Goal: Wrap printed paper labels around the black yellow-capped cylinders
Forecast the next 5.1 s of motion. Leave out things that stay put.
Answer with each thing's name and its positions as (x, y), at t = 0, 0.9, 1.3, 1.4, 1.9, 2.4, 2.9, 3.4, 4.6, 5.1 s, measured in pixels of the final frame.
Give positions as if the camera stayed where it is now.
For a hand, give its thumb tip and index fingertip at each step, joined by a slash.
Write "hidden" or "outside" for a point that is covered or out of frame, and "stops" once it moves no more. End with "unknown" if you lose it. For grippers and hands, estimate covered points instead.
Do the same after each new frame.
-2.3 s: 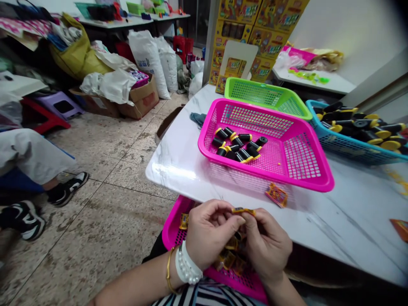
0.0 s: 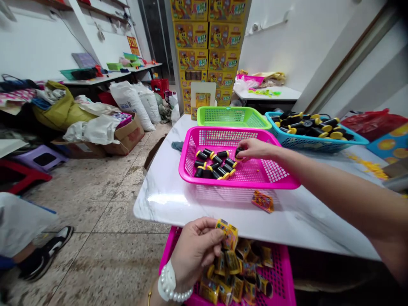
yellow printed label sleeve: (228, 234) (234, 228) (231, 226) (230, 228) (231, 237) (228, 238) (227, 236) (228, 243) (234, 248) (232, 247)
black yellow-capped cylinder: (240, 153) (252, 232) (248, 230) (246, 231) (248, 244) (242, 247) (238, 242) (234, 246) (238, 250) (235, 248)
left hand: (225, 228)/(221, 229) (233, 218)/(229, 225) (231, 219)/(229, 230) (230, 220)/(229, 230) (231, 235)/(230, 241) (234, 243)/(225, 230) (240, 238)/(236, 227) (240, 237)/(234, 242) (241, 258)/(238, 246) (233, 235)/(235, 245)
right hand: (237, 155)/(238, 155) (247, 245)/(233, 214) (241, 237)/(234, 221) (240, 236)/(236, 222) (240, 249)/(237, 230) (233, 256)/(234, 236) (250, 250)/(246, 236) (249, 255)/(239, 249) (243, 266)/(243, 250) (244, 259)/(239, 245)

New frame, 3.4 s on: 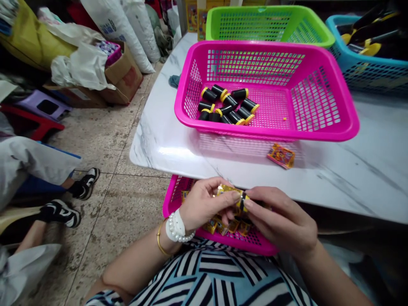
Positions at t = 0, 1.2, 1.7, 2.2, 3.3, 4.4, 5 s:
yellow printed label sleeve: (229, 196) (235, 201) (233, 200) (241, 204) (249, 210) (235, 211) (232, 204)
black yellow-capped cylinder: (236, 200) (240, 203) (236, 201) (243, 205) (252, 213) (236, 213) (229, 202)
left hand: (245, 193)/(237, 196) (243, 212)/(240, 200) (236, 190)/(236, 198) (247, 214)/(259, 201) (251, 208)/(245, 209) (243, 208)/(236, 218) (236, 201)/(232, 206)
right hand: (251, 208)/(243, 206) (242, 216)/(246, 204) (244, 210)/(243, 200) (243, 209)/(246, 198) (262, 221)/(265, 215) (248, 218)/(244, 217) (265, 198)/(260, 189)

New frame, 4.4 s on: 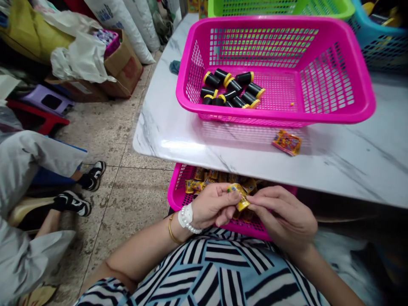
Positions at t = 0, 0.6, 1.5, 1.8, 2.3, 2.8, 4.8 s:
black yellow-capped cylinder: (239, 197) (232, 188) hidden hidden hidden hidden hidden
yellow printed label sleeve: hidden hidden (254, 171) (257, 169) (249, 175) (249, 172) (233, 156)
black yellow-capped cylinder: (255, 90) (255, 90) (255, 90) (255, 90) (255, 90) (255, 90) (245, 99)
left hand: (246, 192)/(238, 202) (239, 186)/(235, 193) (251, 168)/(247, 176) (241, 159)/(237, 174) (244, 175)/(239, 173) (225, 166)/(227, 173) (230, 154)/(229, 159)
right hand: (251, 202)/(246, 200) (268, 183)/(264, 173) (262, 170)/(264, 157) (256, 162)/(257, 178) (255, 169)/(258, 189) (249, 166)/(248, 173) (245, 109)/(238, 95)

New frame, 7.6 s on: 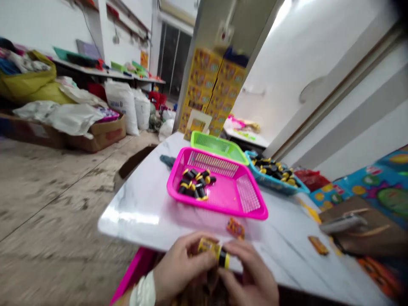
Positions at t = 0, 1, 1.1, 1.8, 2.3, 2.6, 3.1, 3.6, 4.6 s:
yellow printed label sleeve: (209, 249) (203, 281) (203, 286) (203, 283) (209, 294) (207, 293) (205, 300) (208, 291) hidden
black yellow-capped cylinder: (219, 256) (208, 283) (206, 289) (206, 289) (210, 299) (208, 296) (206, 303) (204, 290) hidden
yellow printed label sleeve: hidden hidden hidden hidden hidden hidden hidden (236, 230) (217, 256)
left hand: (218, 254)/(217, 245) (212, 281)/(209, 278) (208, 277)/(203, 285) (209, 278)/(208, 299) (212, 280)/(207, 300) (210, 278)/(206, 301) (209, 282)/(213, 283) outside/(212, 285) (210, 252)/(210, 266)
right hand: (224, 270)/(225, 253) (209, 305)/(216, 262) outside/(209, 276) (211, 304)/(210, 286) outside/(215, 299) outside/(213, 295) (222, 297)/(219, 294) (237, 236)/(236, 237) (221, 247)/(223, 272)

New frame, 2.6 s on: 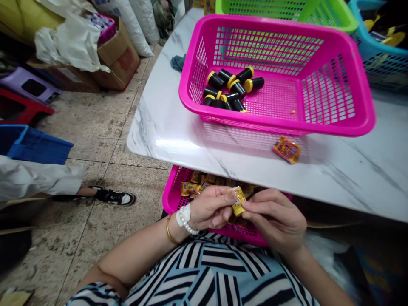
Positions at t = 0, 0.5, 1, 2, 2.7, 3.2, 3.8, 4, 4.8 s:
black yellow-capped cylinder: (238, 203) (236, 206) (234, 196) hidden hidden hidden hidden hidden hidden
yellow printed label sleeve: hidden hidden (282, 148) (253, 175) (240, 174) (245, 170) (236, 167) (230, 166) (241, 140)
left hand: (241, 192)/(236, 204) (239, 193)/(244, 191) (243, 209)/(243, 193) (242, 173)/(241, 184) (222, 163)/(220, 169) (225, 171)/(227, 176) (227, 174)/(224, 172) (224, 175)/(224, 173) (244, 138)/(243, 145)
right hand: (245, 211)/(243, 206) (254, 205)/(251, 204) (282, 154)/(281, 155) (260, 166)/(258, 188) (250, 170)/(249, 171) (250, 170)/(248, 180) (235, 175)/(236, 175) (231, 175)/(231, 177) (269, 13)/(260, 47)

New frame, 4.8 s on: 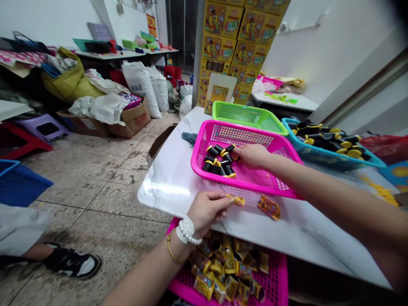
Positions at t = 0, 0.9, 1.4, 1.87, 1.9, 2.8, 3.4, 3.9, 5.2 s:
yellow printed label sleeve: (237, 200) (243, 211) (241, 215) (240, 220) (240, 221) (245, 236) (249, 228) (253, 245) hidden
black yellow-capped cylinder: (237, 155) (259, 211) (256, 219) (251, 223) (249, 224) (246, 240) (246, 231) (250, 248) hidden
left hand: (239, 200)/(238, 204) (243, 208)/(236, 210) (238, 209)/(233, 213) (245, 221)/(240, 215) (246, 224)/(242, 221) (255, 245)/(253, 230) (260, 231)/(252, 230) (254, 227)/(244, 239) (252, 226)/(247, 229)
right hand: (244, 130)/(242, 141) (261, 218)/(265, 205) (253, 226)/(261, 215) (252, 234)/(259, 216) (251, 236)/(256, 216) (253, 247)/(257, 232) (262, 240)/(257, 219) (262, 248)/(258, 243) (272, 214)/(270, 215)

